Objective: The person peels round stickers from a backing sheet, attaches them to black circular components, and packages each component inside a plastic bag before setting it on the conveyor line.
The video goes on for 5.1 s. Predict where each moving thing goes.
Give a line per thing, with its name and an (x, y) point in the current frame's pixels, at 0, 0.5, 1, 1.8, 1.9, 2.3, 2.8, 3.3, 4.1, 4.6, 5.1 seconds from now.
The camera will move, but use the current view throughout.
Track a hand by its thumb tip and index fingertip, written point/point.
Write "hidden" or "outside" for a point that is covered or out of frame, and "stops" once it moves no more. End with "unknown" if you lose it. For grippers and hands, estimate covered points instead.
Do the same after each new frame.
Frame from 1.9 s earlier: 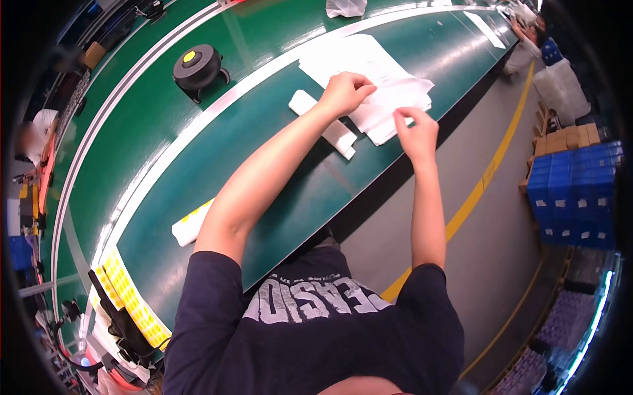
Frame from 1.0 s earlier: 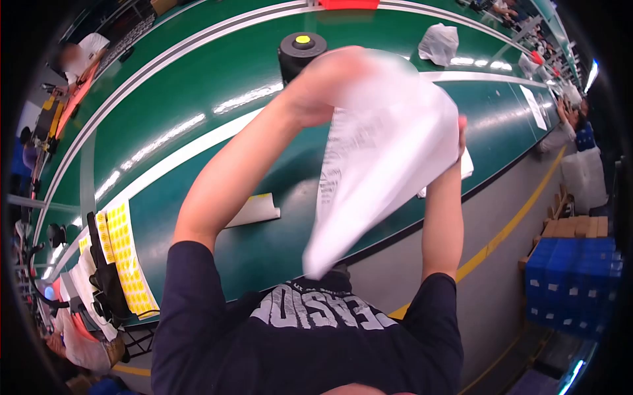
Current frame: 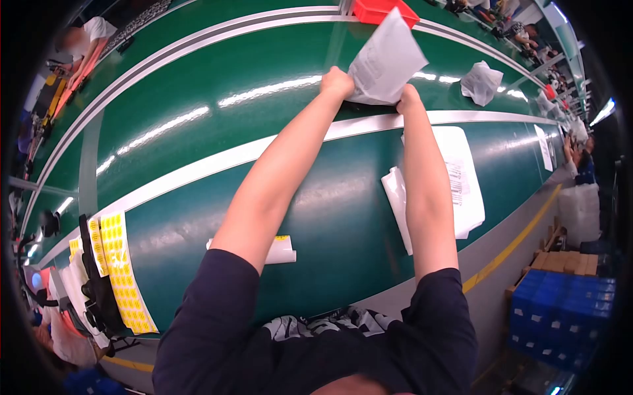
translucent printed plastic bag: (384, 64) (369, 118) (275, 169) (280, 134) (303, 104) (321, 78) (340, 117) stops
black circular component: (374, 84) (354, 109) (310, 137) (311, 116) (321, 97) (331, 79) hidden hidden hidden hidden hidden
curled sticker backing sheet: (277, 250) (277, 250) (277, 250) (277, 250) (277, 250) (277, 250) (277, 250) (277, 250) (259, 245) (252, 231) (250, 236)
round yellow sticker: hidden hidden hidden hidden hidden hidden hidden hidden hidden (226, 239) (228, 253)
left hand: (344, 76)/(336, 73) (329, 85)/(351, 86) (280, 105)/(311, 101) (260, 152)/(266, 148) (241, 170)/(246, 162) (204, 228)/(207, 219) (207, 233)/(212, 223) (212, 234)/(215, 223) (221, 246)/(213, 236) (195, 250)/(189, 239) (223, 267)/(220, 239)
right hand: (389, 79)/(385, 80) (373, 82)/(356, 69) (311, 105)/(299, 90) (327, 92)/(316, 86) (339, 87)/(338, 86) (349, 74)/(348, 75) (398, 132)/(408, 120) (437, 181)/(450, 168) (296, 233)/(299, 220) (282, 239)/(276, 211) (284, 244)/(273, 215)

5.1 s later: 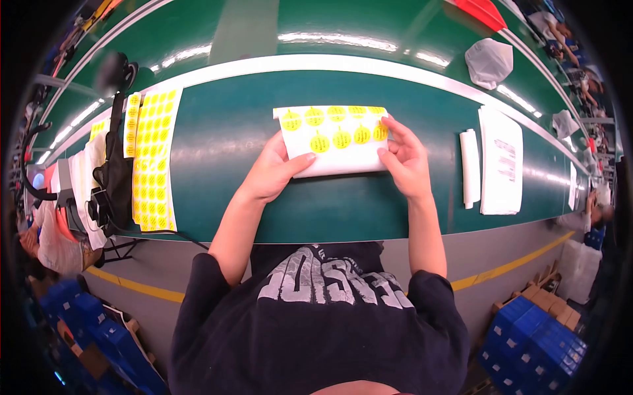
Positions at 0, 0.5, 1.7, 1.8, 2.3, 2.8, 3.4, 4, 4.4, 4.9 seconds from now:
curled sticker backing sheet: (334, 140) (315, 156) (316, 148) stops
round yellow sticker: (319, 144) hidden (316, 135) (316, 143) (304, 129) (207, 26) (185, 23) (196, 19) (205, 16) (217, 6)
left hand: (312, 155)/(314, 128) (316, 153)/(319, 142) (307, 141)/(317, 131) (304, 145)/(314, 135) (281, 139)/(285, 117) (237, 147)/(224, 130) (237, 146)/(225, 128) (237, 148)/(226, 128) (240, 147)/(227, 128) (253, 124)/(247, 105)
right hand: (382, 152)/(382, 121) (321, 161)/(323, 142) (313, 170)/(315, 150) (316, 163)/(319, 139) (294, 119)/(292, 116) (177, 30)/(187, 29) (165, 26)/(172, 24) (173, 46)/(173, 21) (189, 43)/(190, 21) (353, 135)/(351, 118)

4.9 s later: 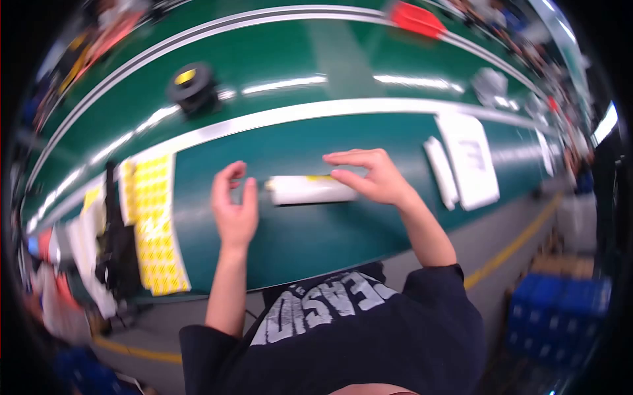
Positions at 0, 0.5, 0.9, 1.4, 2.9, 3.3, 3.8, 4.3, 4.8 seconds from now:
translucent printed plastic bag: hidden (484, 171) (477, 168) (497, 182) (283, 86) (309, 59) (320, 65) (316, 80) (307, 92)
black circular component: (193, 87) (193, 87) (193, 87) (193, 87) (193, 87) (309, 81) (315, 79) (313, 90) (321, 96)
round yellow sticker: (184, 76) (184, 76) (184, 76) (184, 76) (184, 76) (221, 71) (279, 71) (345, 79) (354, 76)
left hand: (250, 181)/(242, 165) (475, 190)/(476, 189) (471, 189)/(469, 184) (498, 183)/(493, 180) (251, 58)/(252, 60) (273, 71)/(279, 75) (281, 83)/(296, 75) (273, 78)/(296, 67) (284, 89)/(293, 85)
right hand: (337, 176)/(332, 162) (431, 235)/(428, 225) (448, 239)/(445, 232) (486, 194)/(486, 189) (299, 48)/(299, 52) (321, 67)/(316, 67) (335, 59)/(320, 56) (283, 101)/(284, 80) (336, 75)/(315, 70)

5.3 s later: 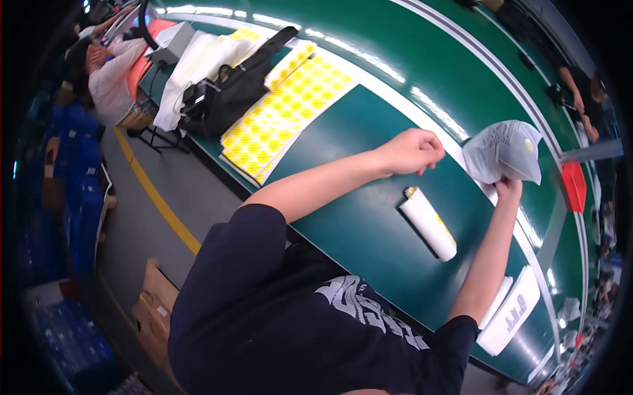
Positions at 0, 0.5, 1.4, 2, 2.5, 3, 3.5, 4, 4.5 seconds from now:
translucent printed plastic bag: (502, 153) (503, 151) (478, 234) stops
small black box with cable: (201, 99) (201, 99) (201, 99) (201, 99) (194, 112) (174, 119) (203, 137) (201, 99) (201, 106)
left hand: (442, 156)/(440, 159) (372, 224)/(373, 224) (264, 234)/(265, 230) (231, 174)/(231, 170) (203, 117)/(176, 113) (171, 132)/(165, 123) (211, 150)/(183, 134) (207, 109)/(180, 98) (212, 126)/(192, 109)
right hand: (516, 156)/(509, 148) (510, 159)/(521, 164) (544, 203)/(556, 199) (514, 213)/(529, 199) (501, 228)/(517, 211) (492, 234)/(509, 215) (489, 238)/(506, 218) (484, 237)/(501, 217) (475, 246)/(491, 227)

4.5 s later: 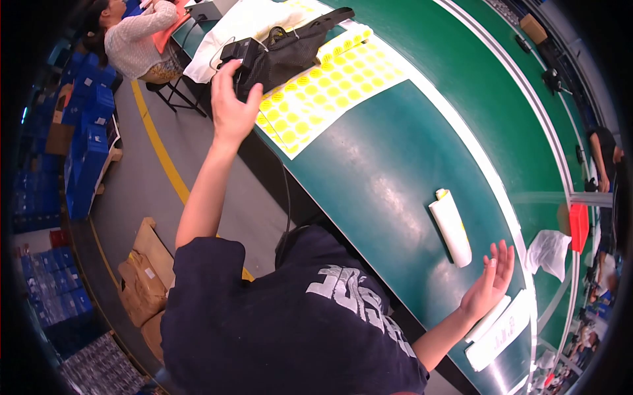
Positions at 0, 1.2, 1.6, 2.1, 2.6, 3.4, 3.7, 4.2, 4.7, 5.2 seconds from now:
curled sticker backing sheet: (450, 228) (450, 228) (450, 228) (455, 219) (457, 212) (453, 223) (454, 223) (457, 224) stops
left hand: (258, 85)/(240, 62) (404, 276)/(418, 272) (393, 182)/(402, 172) (442, 193)/(446, 183) (440, 181)/(441, 167) (439, 196)/(448, 183) (440, 194)/(448, 182) (444, 196)/(453, 186) stops
right hand: (494, 260)/(510, 245) (474, 271)/(478, 262) (471, 262)/(483, 257) (471, 247)/(482, 240) (479, 239)/(486, 232) (479, 241)/(485, 237) stops

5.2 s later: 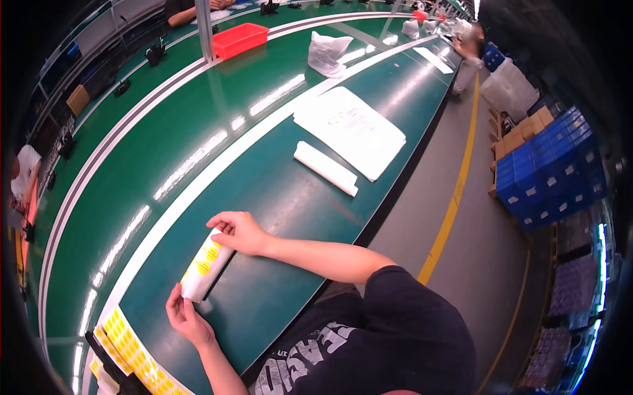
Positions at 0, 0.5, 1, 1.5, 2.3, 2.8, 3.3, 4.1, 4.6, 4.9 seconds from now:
right hand: (215, 238)/(212, 227) (215, 235)/(210, 224) (216, 236)/(208, 229) (215, 234)/(209, 225) (216, 242)/(209, 230) (216, 243)/(208, 231) (217, 247)/(206, 236) stops

